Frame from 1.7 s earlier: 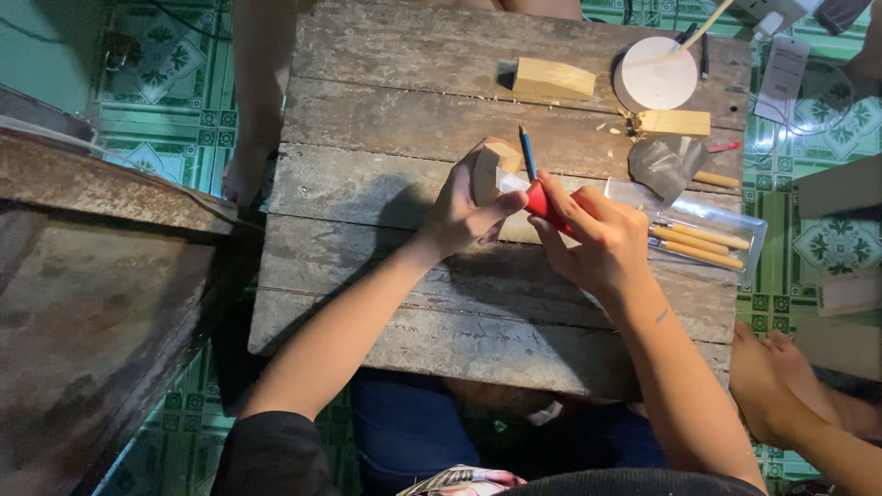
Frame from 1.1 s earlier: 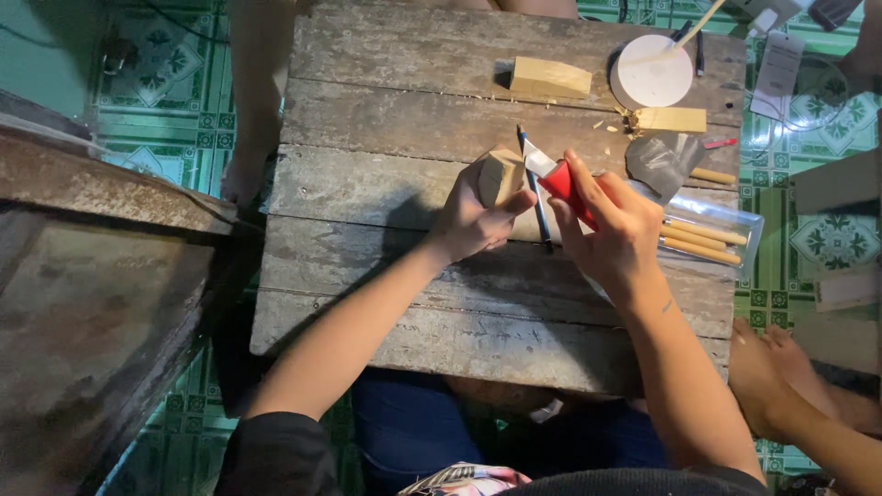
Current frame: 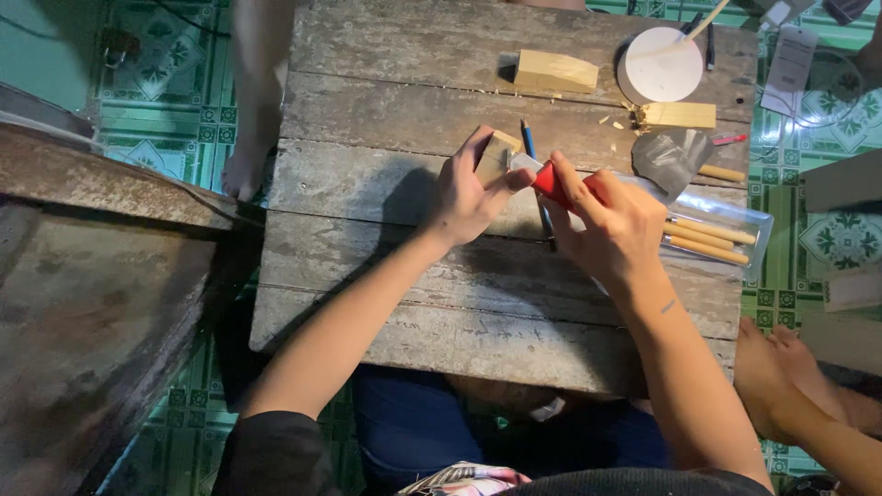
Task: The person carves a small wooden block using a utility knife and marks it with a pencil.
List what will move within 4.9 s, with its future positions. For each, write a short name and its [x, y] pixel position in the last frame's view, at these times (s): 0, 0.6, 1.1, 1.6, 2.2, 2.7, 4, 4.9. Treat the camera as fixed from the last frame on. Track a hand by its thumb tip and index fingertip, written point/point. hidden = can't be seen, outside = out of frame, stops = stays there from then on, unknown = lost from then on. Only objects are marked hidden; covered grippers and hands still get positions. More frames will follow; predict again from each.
red utility knife: [551, 182] [552, 186] [550, 181] [557, 165] [548, 186] stops

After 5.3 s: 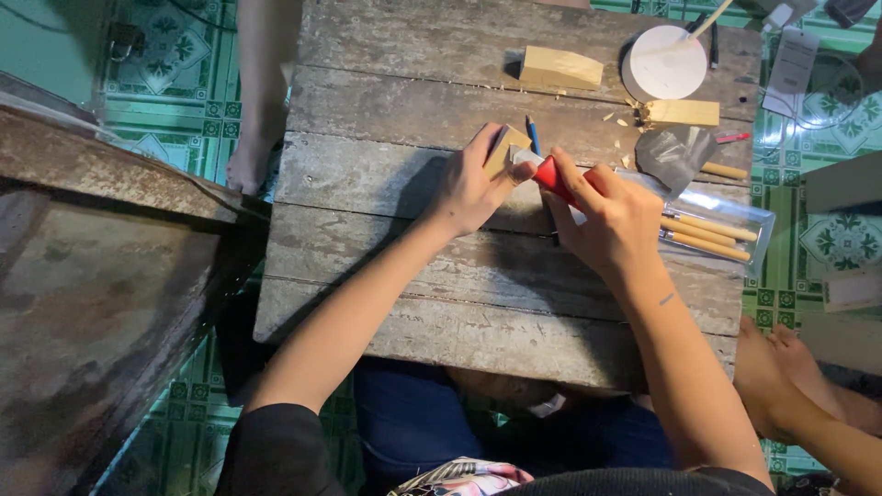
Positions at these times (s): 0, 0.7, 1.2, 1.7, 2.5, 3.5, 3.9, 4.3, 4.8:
left hand: [535, 165]/[514, 151] [543, 175]/[520, 153] [543, 163]/[515, 152] [543, 172]/[514, 140] [546, 172]/[509, 150] [541, 166]/[503, 149] [537, 158]/[505, 146] [526, 152]/[514, 144] [529, 146]/[511, 142]

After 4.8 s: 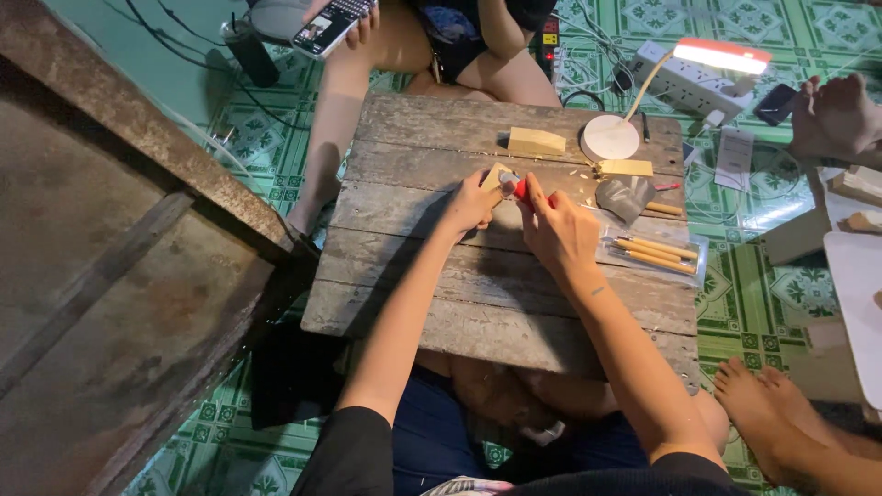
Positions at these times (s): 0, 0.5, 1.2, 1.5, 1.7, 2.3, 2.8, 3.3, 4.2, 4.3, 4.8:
red utility knife: [521, 190] [526, 184] [521, 200] [521, 198] [521, 195] [525, 199] [530, 200] [527, 200] [524, 202] [525, 202] [545, 187]
left hand: [515, 185]/[504, 186] [512, 183]/[498, 188] [508, 197]/[496, 182] [511, 193]/[499, 183] [512, 192]/[498, 187] [516, 199]/[501, 188] [516, 199]/[504, 189] [512, 192]/[500, 191] [515, 201]/[504, 182] [517, 208]/[506, 187] [510, 189]/[502, 192]
right hand: [524, 205]/[528, 175] [527, 200]/[535, 168] [524, 216]/[522, 188] [525, 214]/[523, 186] [524, 209]/[524, 180] [525, 215]/[524, 187] [532, 216]/[531, 188] [529, 216]/[529, 186] [525, 217]/[525, 189] [526, 217]/[525, 190] [543, 202]/[549, 172]

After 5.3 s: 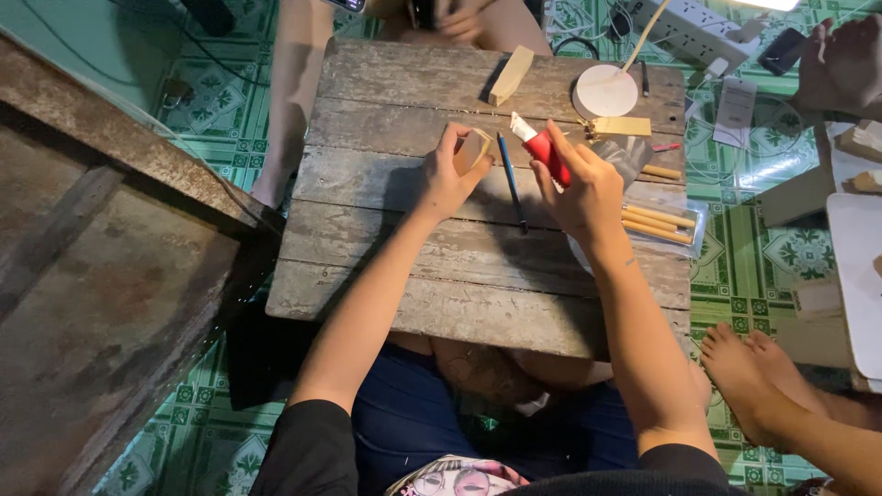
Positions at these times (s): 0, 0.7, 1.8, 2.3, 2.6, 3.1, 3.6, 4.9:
small wooden block: [471, 150] [471, 155] [475, 150] [479, 153] [479, 151] [452, 138] [456, 219] [473, 250]
red utility knife: [542, 149] [515, 170] [518, 166] [556, 135] [531, 156] [532, 162] [523, 232] [500, 272]
left hand: [492, 157]/[475, 137] [494, 165]/[495, 135] [501, 161]/[492, 147] [500, 157]/[478, 171] [500, 158]/[488, 127] [478, 135]/[464, 133] [469, 226]/[459, 204] [483, 267]/[474, 227]
right hand: [538, 164]/[547, 126] [518, 187]/[513, 154] [516, 181]/[515, 149] [551, 150]/[562, 116] [527, 172]/[532, 139] [534, 180]/[531, 144] [524, 253]/[524, 213] [501, 290]/[506, 259]

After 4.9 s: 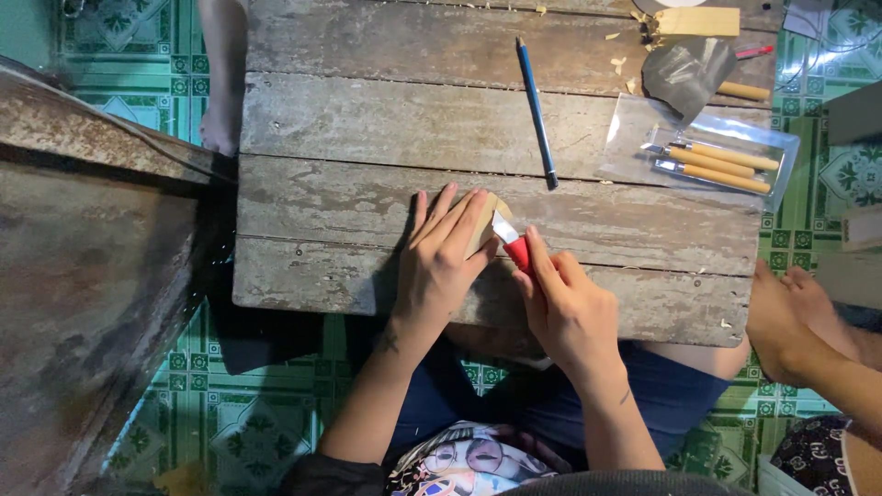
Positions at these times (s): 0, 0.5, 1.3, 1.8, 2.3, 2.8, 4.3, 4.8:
small wooden block: [482, 220] [483, 221] [483, 223] [483, 222] [484, 223] [484, 220] [492, 104] [496, 111]
red utility knife: [518, 251] [518, 248] [518, 245] [520, 243] [526, 249] [525, 245] [556, 130] [556, 134]
left hand: [495, 239]/[484, 193] [495, 238]/[483, 194] [493, 240]/[483, 193] [499, 237]/[486, 194] [497, 238]/[487, 193] [497, 237]/[486, 193] [518, 134]/[526, 63] [535, 142]/[527, 90]
right hand: [519, 273]/[526, 233] [518, 270]/[525, 230] [516, 266]/[524, 227] [522, 264]/[528, 225] [525, 269]/[531, 231] [526, 265]/[531, 228] [553, 153]/[552, 103] [558, 153]/[554, 108]

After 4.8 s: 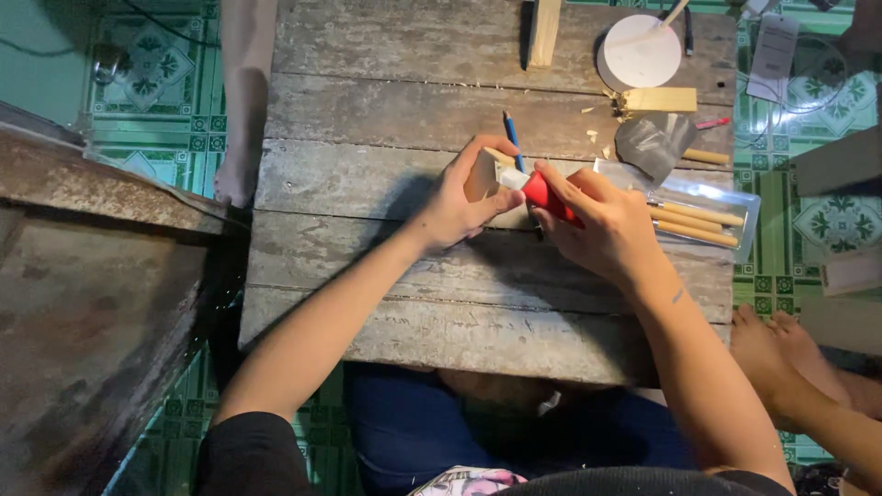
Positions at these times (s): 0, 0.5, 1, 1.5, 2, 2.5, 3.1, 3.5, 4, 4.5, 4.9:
small wooden block: [488, 174] [490, 181] [487, 177] [475, 167] [474, 186] [478, 184] stops
red utility knife: [542, 193] [538, 201] [539, 200] [564, 190] [566, 192] [556, 199] [538, 213] stops
left hand: [523, 201]/[514, 156] [524, 200]/[503, 182] [530, 198]/[504, 182] [517, 181]/[481, 177] [507, 199]/[521, 170] [501, 189]/[513, 158] [512, 212]/[518, 168] [513, 214]/[517, 167] [513, 215]/[516, 168] [519, 216]/[518, 167] [516, 212]/[506, 188]
right hand: [544, 209]/[539, 171] [545, 217]/[535, 176] [545, 218]/[538, 178] [564, 206]/[567, 165] [560, 208]/[565, 165] [550, 215]/[551, 173] [540, 229]/[532, 192] stops

